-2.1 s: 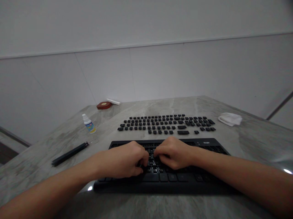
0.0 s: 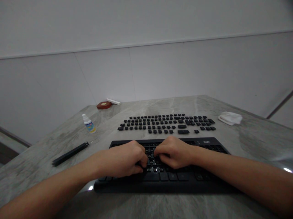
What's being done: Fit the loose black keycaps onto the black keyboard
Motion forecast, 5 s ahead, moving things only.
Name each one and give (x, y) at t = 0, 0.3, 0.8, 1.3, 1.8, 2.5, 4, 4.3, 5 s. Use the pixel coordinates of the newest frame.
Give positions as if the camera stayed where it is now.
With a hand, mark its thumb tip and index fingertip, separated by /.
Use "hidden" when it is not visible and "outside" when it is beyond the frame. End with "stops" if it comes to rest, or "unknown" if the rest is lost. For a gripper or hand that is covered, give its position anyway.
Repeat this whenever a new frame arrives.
small black keycap: (150, 131) (150, 131) (150, 131) (150, 131) (150, 131) (150, 131) (150, 132) (150, 131) (154, 148)
left hand: (140, 170)/(142, 175) (141, 168)/(141, 178) (140, 179)/(140, 176) (137, 180)/(133, 181) (137, 181)/(134, 180) (142, 143)/(142, 147) (151, 133)/(149, 134) (150, 131)/(148, 132) (149, 154)/(143, 155)
right hand: (162, 156)/(156, 159) (162, 156)/(156, 159) (161, 157)/(153, 159) (160, 172)/(141, 165) (154, 191)/(142, 166) (153, 163)/(151, 165) (155, 160)/(155, 162) (157, 142)/(153, 140) (152, 154)/(153, 155)

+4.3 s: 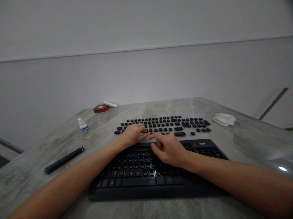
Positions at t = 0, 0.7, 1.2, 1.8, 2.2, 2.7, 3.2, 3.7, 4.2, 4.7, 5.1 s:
small black keycap: (146, 134) (150, 151) (143, 168) (144, 171) (143, 172) (144, 173) stops
left hand: (147, 134)/(145, 135) (145, 157)/(139, 159) (143, 185)/(143, 173) (138, 198)/(144, 177) (137, 198)/(143, 178) (138, 197)/(143, 179) (136, 196)/(143, 182) (136, 195)/(145, 181) (135, 194)/(149, 177) (135, 194)/(150, 180) (136, 197)/(149, 182)
right hand: (153, 145)/(150, 143) (149, 157)/(149, 158) (148, 172)/(147, 173) (147, 174)/(147, 175) (147, 174)/(147, 174) (147, 175)/(147, 174) (148, 175)/(148, 177) (161, 176)/(148, 181) (161, 177)/(148, 181) (162, 177)/(151, 184) (163, 179)/(151, 184)

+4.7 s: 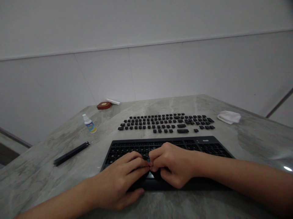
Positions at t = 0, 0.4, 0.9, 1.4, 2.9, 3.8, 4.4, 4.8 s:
small black keycap: (155, 131) (155, 131) (155, 131) (155, 131) (152, 157) (156, 164) stops
left hand: (140, 186)/(154, 174) (140, 189)/(153, 175) (143, 179)/(146, 148) (143, 199)/(153, 158) (142, 199)/(155, 161) (141, 197)/(154, 161) (141, 197)/(155, 161) (139, 196)/(154, 162)
right hand: (166, 171)/(155, 177) (166, 174)/(155, 178) (164, 171)/(151, 174) (161, 138)/(155, 138) (156, 156)/(149, 158) (157, 167)/(155, 165) (157, 167)/(154, 165) (159, 168)/(152, 170)

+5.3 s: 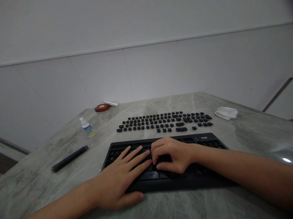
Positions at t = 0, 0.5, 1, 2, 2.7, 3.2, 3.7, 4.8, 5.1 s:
left hand: (140, 197)/(153, 163) (137, 191)/(156, 173) (136, 191)/(156, 174) (137, 190)/(158, 173) (138, 190)/(157, 171) (138, 190)/(156, 171) (136, 189)/(155, 174) (136, 189)/(156, 170) (137, 189)/(157, 169)
right hand: (158, 169)/(156, 167) (156, 173)/(157, 173) (165, 180)/(154, 171) (167, 180)/(158, 174) (167, 174)/(157, 171) (168, 173)/(157, 171) (168, 173)/(158, 172) (169, 173)/(160, 173) (168, 171)/(159, 170)

